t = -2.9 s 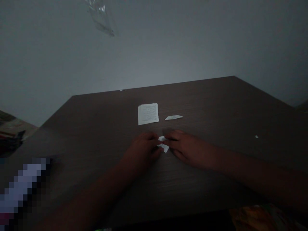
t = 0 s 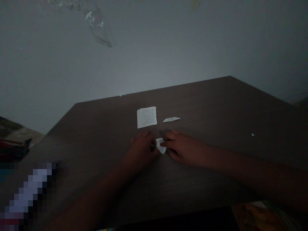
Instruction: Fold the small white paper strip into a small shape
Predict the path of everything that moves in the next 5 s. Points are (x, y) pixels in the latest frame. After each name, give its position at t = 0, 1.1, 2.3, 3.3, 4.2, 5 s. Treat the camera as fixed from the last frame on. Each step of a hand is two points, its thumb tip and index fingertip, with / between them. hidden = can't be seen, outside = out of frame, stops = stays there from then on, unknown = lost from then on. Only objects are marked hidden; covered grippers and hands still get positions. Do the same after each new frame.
left hand: (154, 148)/(154, 147) (157, 147)/(160, 150) (158, 154)/(159, 151) (161, 154)/(164, 152) (160, 154)/(163, 153) (165, 154)/(164, 151)
right hand: (167, 150)/(161, 152) (162, 153)/(161, 152) (172, 153)/(170, 153) (171, 153)/(169, 152) stops

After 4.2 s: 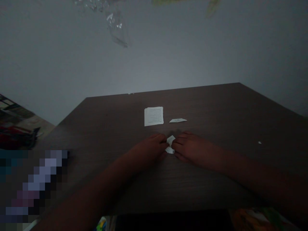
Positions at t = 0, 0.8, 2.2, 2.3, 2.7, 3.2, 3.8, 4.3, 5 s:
left hand: (164, 153)/(166, 153) (169, 153)/(168, 151) (159, 144)/(161, 145) (154, 141)/(156, 142) (164, 145)/(168, 147) (161, 143)/(163, 146) (165, 143)/(168, 144) (170, 144)/(170, 149) (170, 150)/(169, 150)
right hand: (173, 152)/(172, 151) (172, 151)/(172, 152) (175, 146)/(173, 152) (177, 144)/(175, 150) (174, 144)/(176, 152) (174, 145)/(174, 152) (177, 140)/(176, 145) (177, 142)/(174, 147) (178, 141)/(176, 142)

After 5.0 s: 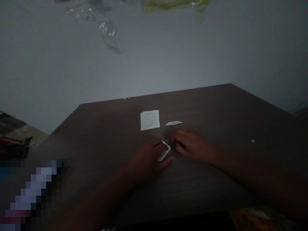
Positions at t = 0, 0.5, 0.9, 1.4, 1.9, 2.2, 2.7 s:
left hand: (169, 153)/(167, 154) (155, 152)/(163, 149) (158, 158)/(165, 155) (161, 158)/(164, 156) (159, 157)/(161, 160) (160, 156)/(161, 159) (158, 156)/(160, 159)
right hand: (176, 143)/(174, 145) (171, 156)/(168, 151) (169, 155)/(167, 151) (167, 150)/(165, 150) (171, 156)/(167, 155) (171, 159)/(167, 156) (170, 157)/(170, 156)

